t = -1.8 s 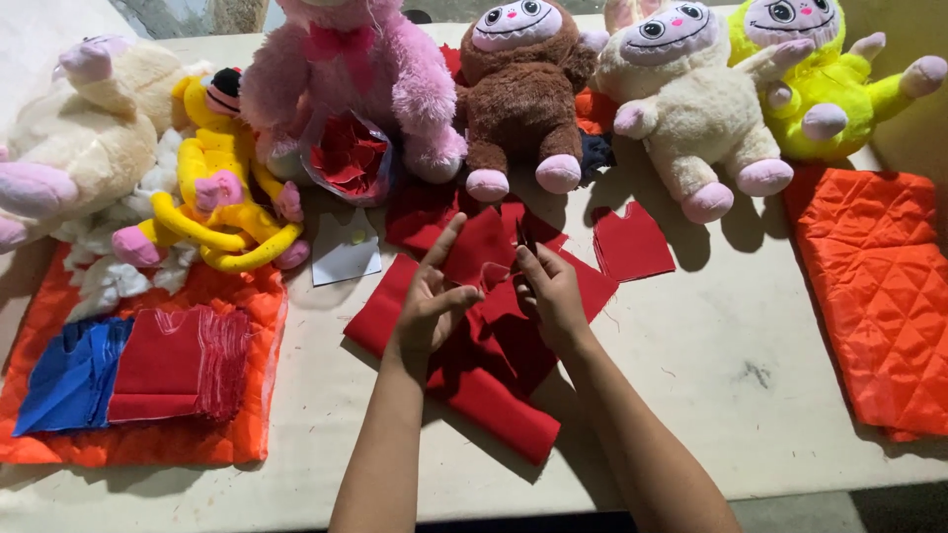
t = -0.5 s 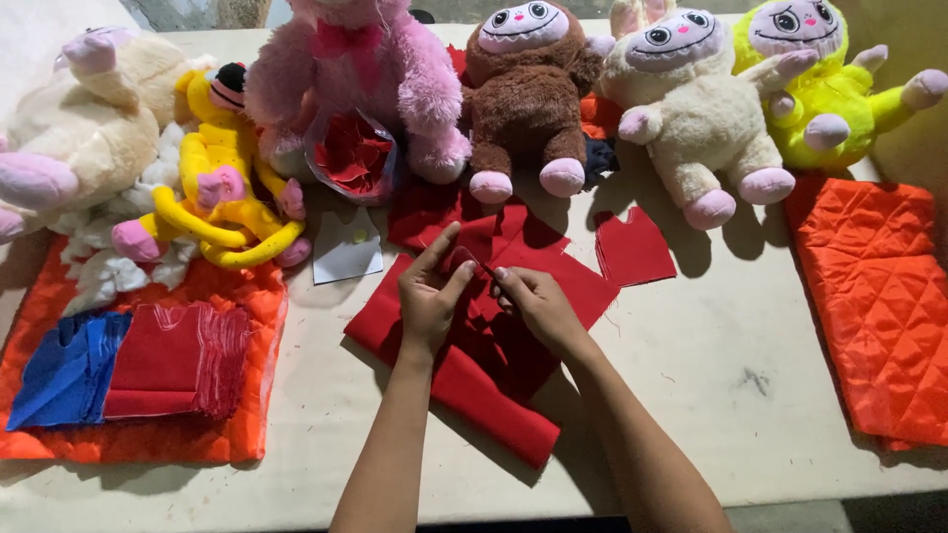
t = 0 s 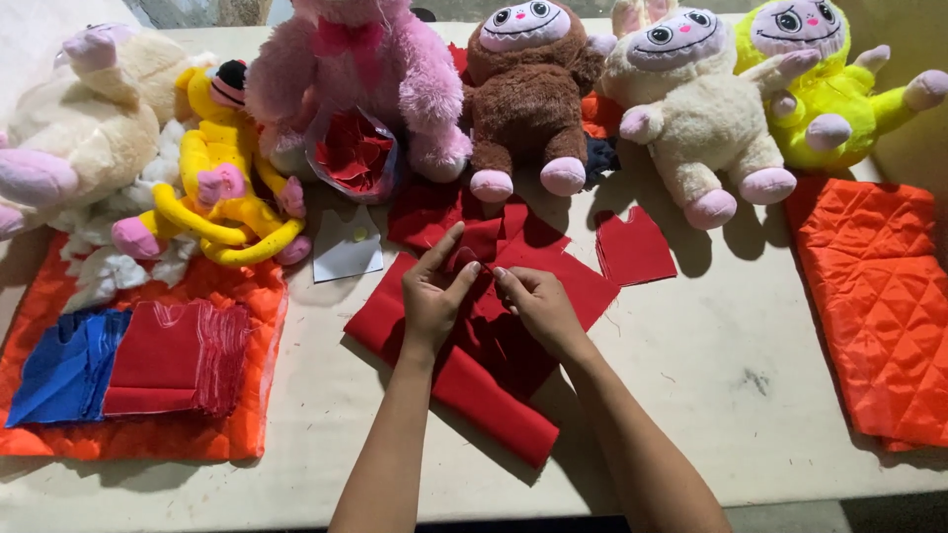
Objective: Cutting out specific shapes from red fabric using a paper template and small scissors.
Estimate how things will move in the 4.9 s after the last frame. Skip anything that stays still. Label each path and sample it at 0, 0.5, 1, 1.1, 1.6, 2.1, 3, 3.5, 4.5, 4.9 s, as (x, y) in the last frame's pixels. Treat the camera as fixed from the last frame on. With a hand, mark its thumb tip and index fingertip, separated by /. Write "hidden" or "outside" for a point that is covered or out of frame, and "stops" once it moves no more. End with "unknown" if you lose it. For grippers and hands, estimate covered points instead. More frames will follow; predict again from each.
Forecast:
small black thread snips: (489, 271) (489, 273) (492, 273) (492, 274) (488, 272) (494, 274) (494, 284) (498, 299) hidden hidden
small red shirt-shaped fabric cutout: (477, 249) (481, 249) (487, 251) (487, 251) (478, 248) (491, 261) (502, 270) (513, 283) (514, 303) (514, 302)
left hand: (480, 266)/(458, 222) (487, 268)/(463, 224) (488, 271)/(467, 226) (491, 271)/(470, 226) (477, 269)/(456, 223) (498, 288)/(486, 238) (489, 305)/(488, 253) (480, 317)/(491, 269) (473, 345)/(503, 298) (473, 347)/(500, 298)
right hand: (498, 271)/(497, 297) (496, 270)/(493, 296) (496, 267)/(494, 296) (496, 268)/(493, 295) (500, 267)/(498, 296) (501, 267)/(511, 300) (487, 281)/(505, 312) (496, 297)/(487, 290) (482, 307)/(482, 310) (472, 312)/(477, 319)

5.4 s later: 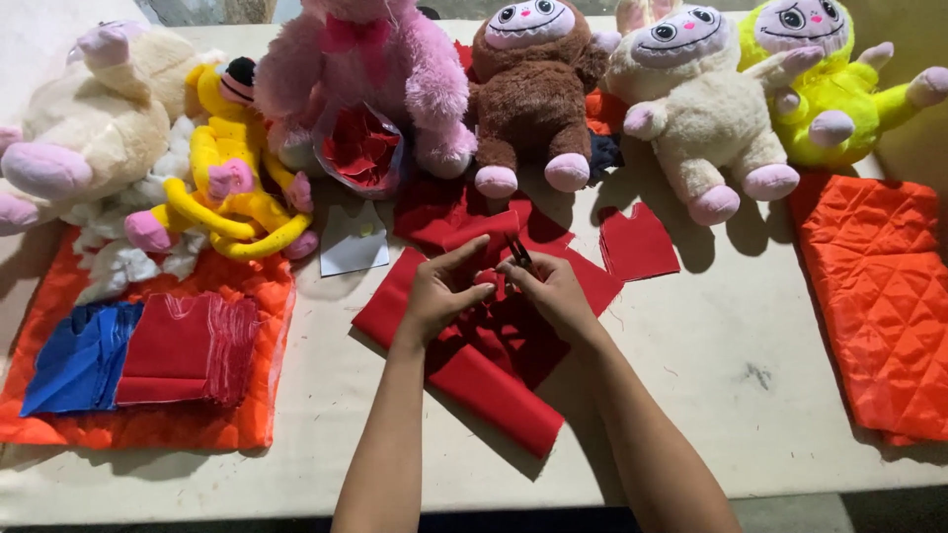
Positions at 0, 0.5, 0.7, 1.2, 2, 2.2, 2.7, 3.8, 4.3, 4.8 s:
small black thread snips: (518, 253) (472, 195) (395, 134) (488, 243) (539, 249) (536, 256) (522, 254) (526, 279) hidden hidden
small red shirt-shaped fabric cutout: (486, 249) (462, 268) (463, 270) (497, 288) (493, 288) (492, 287) (494, 298) (495, 310) (489, 322) (487, 328)
left hand: (497, 291)/(485, 234) (488, 271)/(486, 250) (491, 271)/(492, 255) (490, 296)/(474, 253) (490, 267)/(488, 248) (494, 264)/(492, 257) (498, 267)/(500, 264) (508, 287)/(513, 290) (515, 297)/(505, 314) (510, 303)/(503, 322)
right hand: (501, 265)/(501, 275) (455, 217)/(457, 216) (387, 157)/(388, 155) (476, 265)/(493, 278) (505, 260)/(515, 262) (504, 271)/(515, 269) (528, 252)/(512, 276) (522, 264)/(521, 292) (530, 280)/(517, 289) (529, 287)/(522, 304)

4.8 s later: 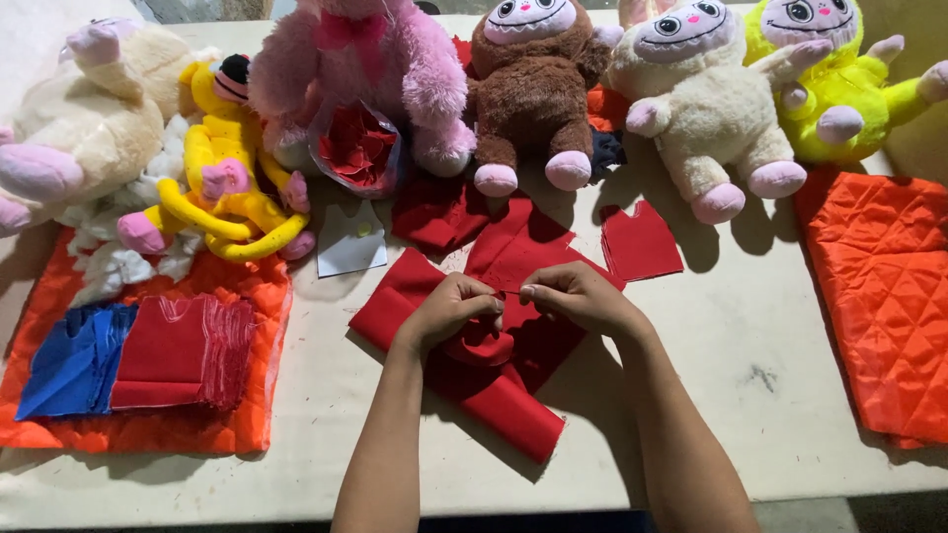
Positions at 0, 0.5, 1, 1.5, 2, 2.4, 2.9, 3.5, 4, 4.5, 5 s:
small black thread snips: hidden hidden hidden hidden (524, 275) (525, 266) (625, 215) (675, 228) (673, 226) (615, 218) (672, 241)
small red shirt-shaped fabric cutout: (483, 332) (483, 332) (484, 330) (485, 328) (490, 323) (502, 314) (593, 239) (636, 244) (634, 244) (614, 251) (631, 243)
left hand: (506, 306)/(499, 326) (504, 305)/(499, 326) (512, 302)/(495, 321) (517, 295)/(499, 315) (510, 286)/(508, 301) (510, 279)/(513, 262) (466, 245)/(470, 235) (474, 249)/(480, 242) stops
right hand: (525, 289)/(519, 306) (526, 286)/(518, 305) (528, 277)/(522, 300) (530, 275)/(523, 292) (526, 262)/(512, 277) (500, 286)/(501, 279) (608, 220)/(610, 219) (673, 235)/(676, 221) (674, 237)/(681, 226) (607, 229)/(634, 222) (662, 240)/(690, 234)

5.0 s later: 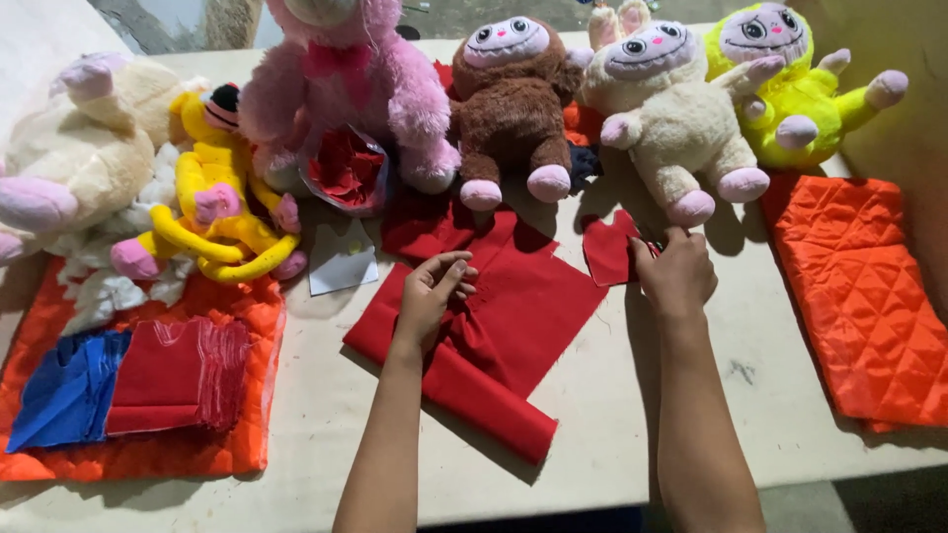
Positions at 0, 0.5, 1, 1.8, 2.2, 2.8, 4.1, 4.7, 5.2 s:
small black thread snips: (649, 246) (645, 241) (653, 237) (536, 269) (531, 267) (528, 269) (495, 253) (480, 284) (510, 259)
large partly rolled red fabric sheet: (478, 342) (478, 342) (478, 342) (478, 342) (471, 352) (466, 356) (421, 389) (417, 392) (416, 397)
left hand: (464, 262)/(468, 254) (464, 264)/(468, 256) (464, 264)/(468, 256) (438, 263)/(442, 256) (485, 384)/(417, 309) (429, 380)/(353, 343) (351, 422)/(368, 399) (339, 421)/(357, 405) (341, 441)/(360, 422)
right hand: (639, 245)/(665, 238) (644, 253)/(650, 237) (652, 246)/(655, 232) (538, 281)/(536, 265) (536, 275)/(540, 262) (534, 277)/(540, 266) (467, 258)/(446, 262) (455, 286)/(434, 302) (488, 248)/(467, 249)

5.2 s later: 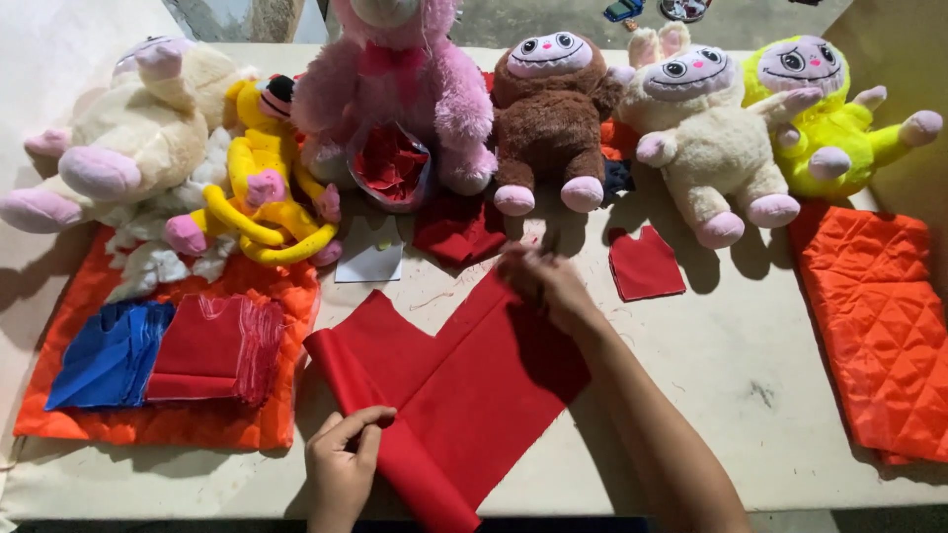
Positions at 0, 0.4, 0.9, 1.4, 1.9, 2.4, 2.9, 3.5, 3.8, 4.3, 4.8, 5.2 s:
small black thread snips: (545, 264) (515, 291) (508, 291) (541, 250) (553, 241) (574, 231) (572, 242) (542, 249) (529, 259) (476, 293) (468, 240) (482, 247)
folded dark red fabric scraps: (459, 231) (459, 231) (459, 231) (459, 231) (459, 231) (459, 231) (459, 231) (459, 231) (449, 244) (451, 250) (446, 227) (456, 217)
left hand: (369, 425)/(388, 409) (362, 433)/(381, 418) (366, 427)/(387, 416) (372, 425)/(391, 417) (371, 423)/(385, 424) stops
right hand: (525, 251)/(503, 250) (490, 290)/(465, 292) (485, 278)/(464, 283) (520, 250)/(500, 245) (531, 238)/(513, 230) (553, 225)/(536, 219) (545, 234)/(523, 231) (522, 237)/(500, 243) (502, 259)/(484, 258) (465, 300)/(448, 298) (477, 253)/(471, 258) (487, 236)/(474, 231)

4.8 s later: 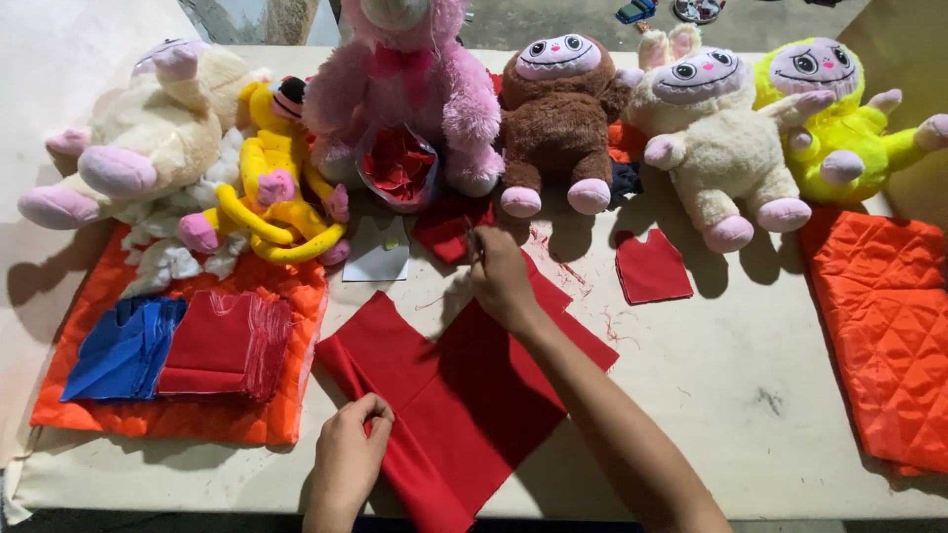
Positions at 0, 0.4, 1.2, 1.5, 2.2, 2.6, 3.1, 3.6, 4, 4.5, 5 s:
small black thread snips: (474, 243) (488, 250) (584, 259) (594, 271) (541, 290) (539, 273) (541, 253) (542, 250) (569, 251) (580, 253) (597, 321)
large partly rolled red fabric sheet: (450, 389) (449, 387) (389, 398) (370, 275) (389, 217) (395, 221) (314, 264) (309, 282) (361, 281) (381, 290) (429, 344)
folded dark red fabric scraps: (452, 230) (462, 220) (481, 221) stops
left hand: (376, 424)/(387, 428) (378, 420)/(388, 428) (290, 421)/(306, 419) (306, 224)/(324, 206) (328, 202)/(334, 183) (319, 204)/(322, 192) (282, 221)/(288, 215) (324, 264)/(331, 258) (342, 293)/(351, 285) (337, 267)/(354, 256) (334, 289)/(354, 277)
right hand: (483, 256)/(477, 261) (493, 239)/(480, 234) (563, 257)/(544, 250) (573, 260)/(555, 255) (519, 278)/(510, 264) (507, 260)/(513, 263) (517, 246)/(505, 237) (516, 248)/(500, 245) (540, 249)/(525, 241) (555, 247)/(541, 245) (575, 357)/(583, 359)

